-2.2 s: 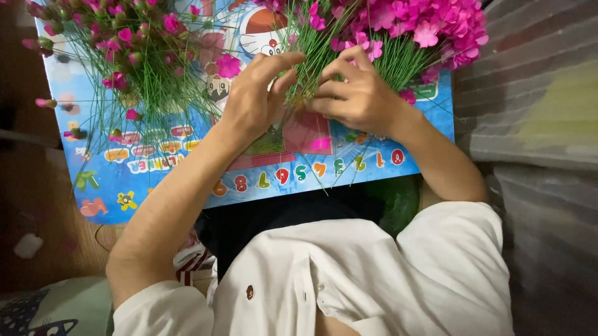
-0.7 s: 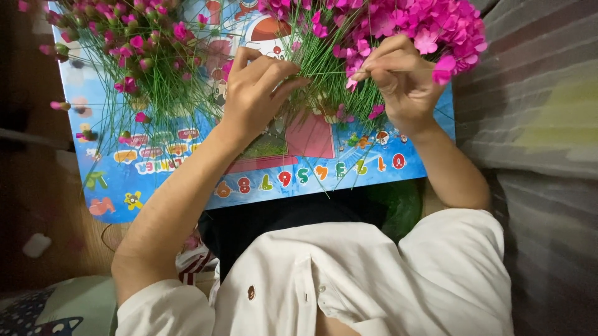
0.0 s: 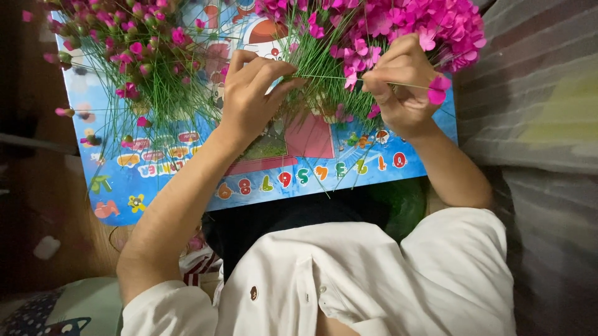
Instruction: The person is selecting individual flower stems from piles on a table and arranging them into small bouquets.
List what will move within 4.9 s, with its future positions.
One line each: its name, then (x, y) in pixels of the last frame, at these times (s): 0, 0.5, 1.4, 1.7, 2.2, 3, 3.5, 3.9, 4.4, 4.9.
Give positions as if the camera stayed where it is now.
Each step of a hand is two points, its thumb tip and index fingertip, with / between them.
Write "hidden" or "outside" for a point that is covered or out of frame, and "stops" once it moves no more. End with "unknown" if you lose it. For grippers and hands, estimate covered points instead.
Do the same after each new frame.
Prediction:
pink flower on thin green stem: (370, 80) (365, 87) (298, 109) (320, 74) (336, 68) (336, 70) (337, 67) (333, 64) hidden hidden
left hand: (305, 78)/(291, 71) (303, 78)/(292, 73) (320, 105)/(315, 100) (301, 81)/(296, 82) (302, 79)/(303, 82) (308, 89)/(309, 88) (305, 87)/(305, 80) (300, 75)/(294, 78) (260, 35)/(260, 38) (80, 13)/outside
right hand: (369, 78)/(368, 78) (361, 83)/(366, 88) (343, 71)/(342, 64) (377, 56)/(377, 59) (408, 34)/(413, 56) (412, 17)/(406, 52) (412, 16)/(403, 47) (411, 16)/(405, 47) (396, 43)/(401, 67) (349, 105)/(351, 100)

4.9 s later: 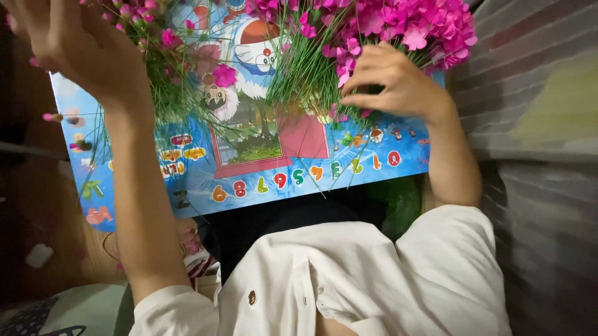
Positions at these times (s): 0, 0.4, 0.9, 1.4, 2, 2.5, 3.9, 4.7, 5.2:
pink flower on thin green stem: hidden hidden hidden hidden hidden hidden (445, 76) (308, 159) (281, 102)
left hand: (67, 16)/outside (171, 23)/(194, 8) (305, 91)/(315, 100) (327, 114)/(327, 100) (299, 86)/(303, 83) (299, 84)/(305, 87) (305, 88)/(297, 83) (311, 99)/(306, 90) (302, 88)/(300, 86)
right hand: (344, 105)/(345, 99) (339, 139)/(338, 124) (340, 128)/(345, 126) (323, 111)/(321, 108) (363, 35)/(359, 22) (393, 27)/(369, 24) (361, 77)/(359, 80) (313, 103)/(318, 87) (353, 53)/(352, 58)

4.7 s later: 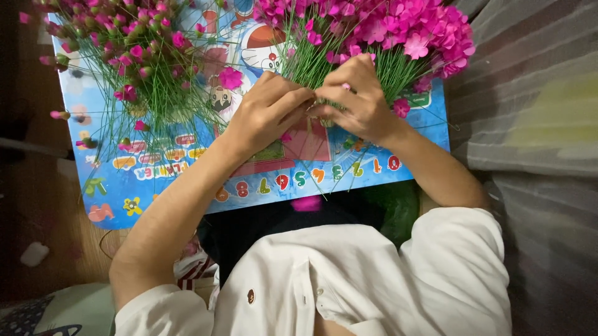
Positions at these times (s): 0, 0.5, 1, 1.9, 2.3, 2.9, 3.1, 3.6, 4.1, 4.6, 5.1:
pink flower on thin green stem: (309, 161) (285, 105) (335, 63) (340, 67) (336, 69) (329, 62) (313, 55) hidden hidden hidden hidden
small pink flower bud on green stem: (287, 138) (287, 138) (287, 138) (287, 138) (287, 138) (287, 138) (287, 138) (287, 138) (287, 138) (272, 109) (251, 61)
left hand: (313, 102)/(310, 93) (305, 92)/(304, 89) (293, 78)/(293, 77) (303, 94)/(309, 86) (297, 103)/(296, 102) (289, 71)/(283, 66) (275, 58)/(274, 55) outside/(157, 25) (274, 89)/(272, 78) (276, 98)/(273, 106) (242, 51)/(247, 68)
right hand: (315, 107)/(320, 91) (356, 60)/(354, 64) (436, 18)/(427, 37) (438, 10)/(430, 36) (426, 16)/(420, 37) (428, 18)/(420, 35) (424, 20)/(414, 41) (353, 155)/(344, 149) (344, 150)/(342, 142) (347, 148)/(340, 145) (391, 41)/(387, 35)

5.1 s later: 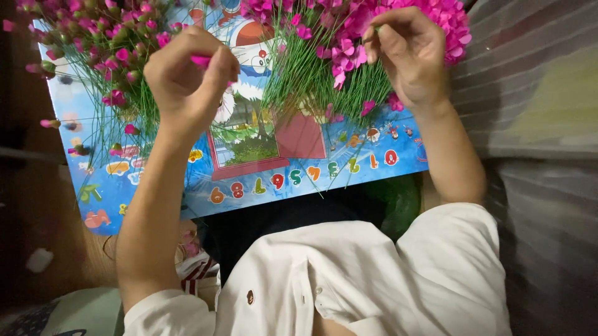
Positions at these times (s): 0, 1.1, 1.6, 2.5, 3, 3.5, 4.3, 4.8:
small pink flower bud on green stem: (234, 62) (286, 85) (312, 94) (323, 95) (325, 88) (322, 91) (324, 89) (310, 74)
left hand: (226, 51)/(232, 68) (282, 79)/(282, 85) (312, 115)/(307, 88) (301, 105)/(301, 102) (303, 99)/(315, 92) (292, 99)/(294, 95) (299, 98)/(299, 94) (260, 66)/(272, 62)
right hand: (382, 33)/(377, 26) (356, 60)/(353, 54) (325, 98)/(313, 88) (339, 83)/(341, 101) (341, 76)/(346, 101) (331, 88)/(330, 99) (333, 83)/(334, 100) (340, 80)/(340, 94)

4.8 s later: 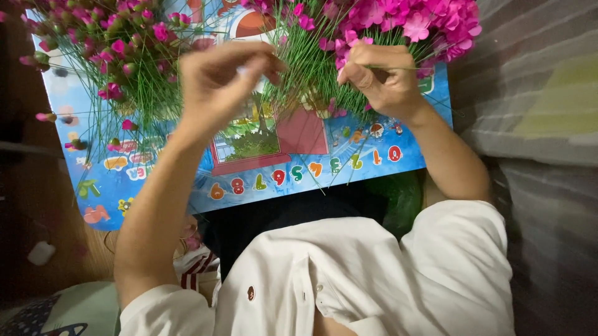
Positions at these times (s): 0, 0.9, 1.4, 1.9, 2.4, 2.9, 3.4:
left hand: (261, 58)/(274, 54) outside (265, 58)/(270, 61) (267, 60)/(270, 62) (267, 61)/(270, 63) (269, 67)/(276, 68) (305, 98)/(307, 89)
right hand: (345, 73)/(344, 88) (344, 139)/(346, 132) (359, 143)/(346, 130) (348, 139)/(348, 125) (353, 137)/(353, 123) (345, 137)/(346, 128) (306, 112)/(306, 96)

